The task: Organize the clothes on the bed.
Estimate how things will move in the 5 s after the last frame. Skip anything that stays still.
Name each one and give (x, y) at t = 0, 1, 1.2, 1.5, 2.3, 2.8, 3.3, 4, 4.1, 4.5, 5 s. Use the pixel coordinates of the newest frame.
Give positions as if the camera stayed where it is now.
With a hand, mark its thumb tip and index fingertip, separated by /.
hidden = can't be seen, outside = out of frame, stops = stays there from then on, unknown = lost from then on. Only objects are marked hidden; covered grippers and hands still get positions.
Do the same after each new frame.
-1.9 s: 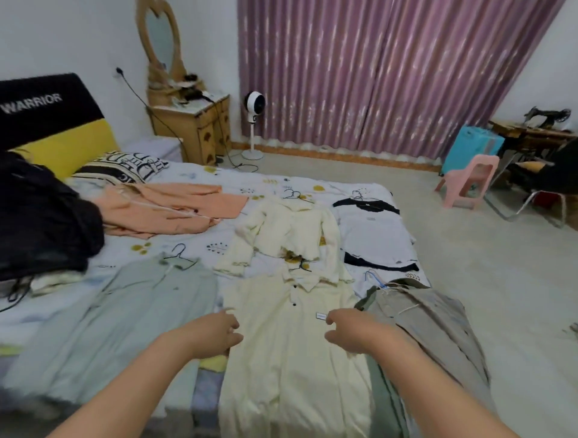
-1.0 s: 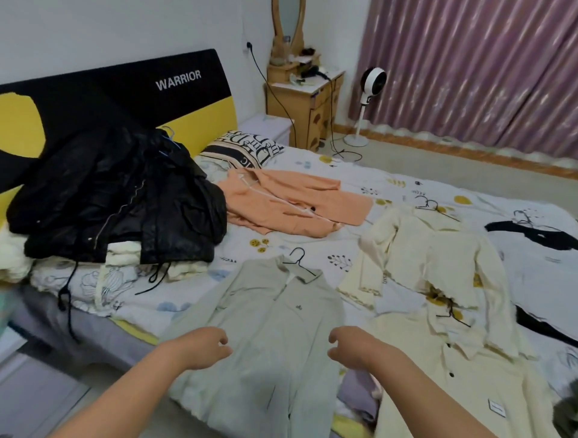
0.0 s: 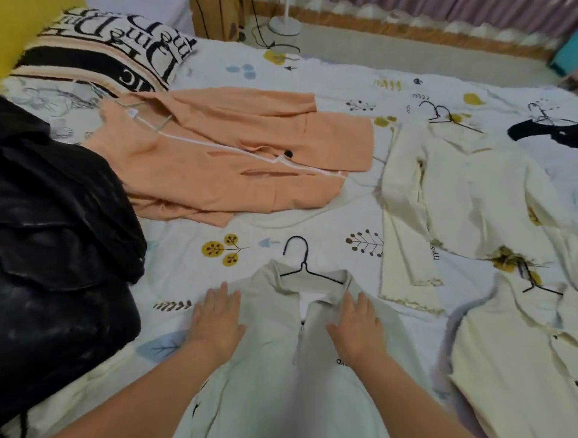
pale green zip jacket on black hanger: (294, 384) (306, 361) (311, 373) outside hidden outside outside (243, 99) (235, 135) (235, 165) (240, 165)
left hand: (244, 316)/(236, 282) (254, 288)/(217, 312) (232, 282)/(180, 327) unknown
right hand: (330, 317)/(348, 286) (392, 317)/(380, 297) (426, 305)/(400, 241) outside unknown

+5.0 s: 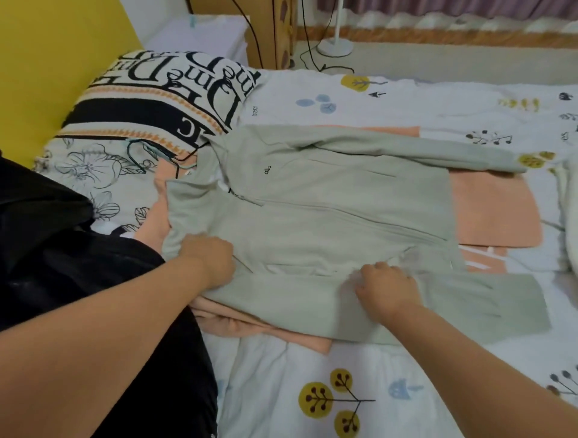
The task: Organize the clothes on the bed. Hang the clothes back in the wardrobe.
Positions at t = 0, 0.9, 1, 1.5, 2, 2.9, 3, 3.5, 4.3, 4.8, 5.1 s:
pale green zip jacket on black hanger: (325, 230) (343, 220) (343, 220) (343, 220) (343, 220) (343, 220) (343, 220) (343, 220) hidden hidden hidden
black leather jacket on blue hanger: (86, 271) (86, 271) (86, 271) (86, 271) outside outside hidden hidden hidden hidden hidden

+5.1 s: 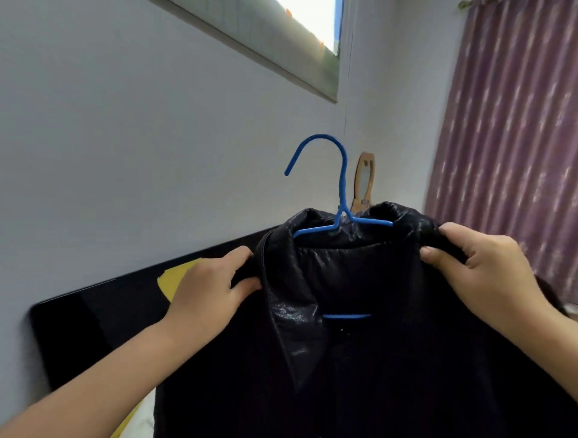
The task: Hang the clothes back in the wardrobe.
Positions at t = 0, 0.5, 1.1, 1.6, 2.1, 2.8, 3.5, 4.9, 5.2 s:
black leather jacket on blue hanger: (343, 352) outside hidden hidden hidden hidden hidden hidden hidden
left hand: (268, 278)/(259, 265) (168, 409)/(184, 356) unknown
right hand: (413, 248)/(439, 261) (517, 351)/(420, 309) unknown

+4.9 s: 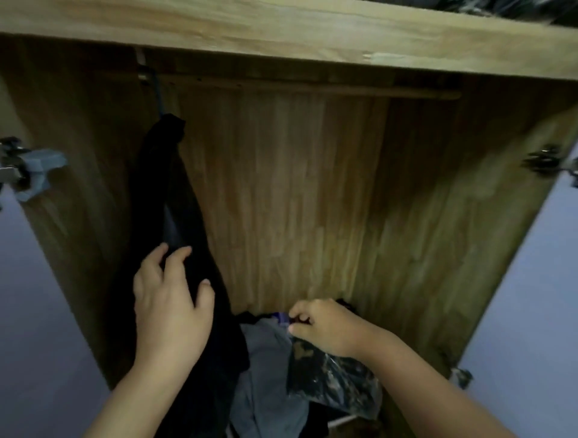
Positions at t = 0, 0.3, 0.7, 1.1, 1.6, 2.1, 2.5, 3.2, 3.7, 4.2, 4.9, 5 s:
left hand: (204, 278)/(186, 246) (352, 342)/(350, 324) outside outside unknown
right hand: (287, 323)/(286, 312) (427, 413)/(416, 391) outside outside unknown

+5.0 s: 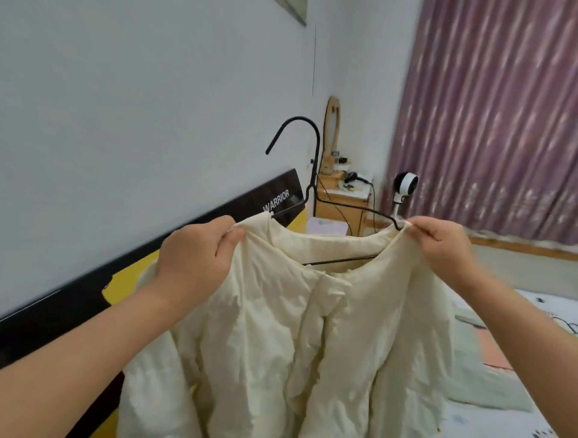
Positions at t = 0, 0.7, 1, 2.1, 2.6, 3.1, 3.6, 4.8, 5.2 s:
cream puffer jacket on black hanger: (307, 339) outside outside hidden hidden hidden hidden hidden hidden
left hand: (241, 231)/(219, 251) (314, 364)/(243, 374) unknown
right hand: (407, 227)/(399, 233) (541, 186)/(541, 230) outside unknown

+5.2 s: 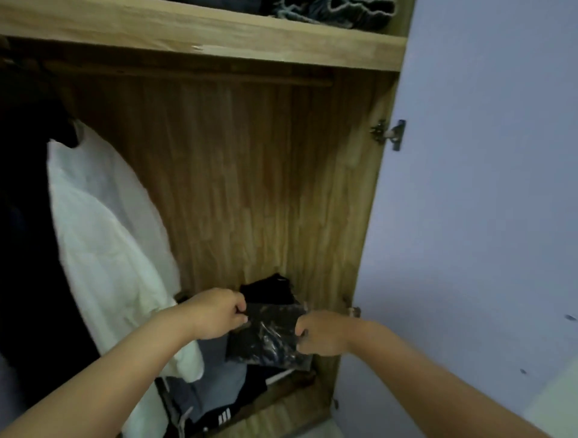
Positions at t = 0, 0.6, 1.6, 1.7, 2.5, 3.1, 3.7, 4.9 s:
left hand: (249, 314)/(246, 309) outside unknown
right hand: (299, 340)/(309, 337) outside unknown

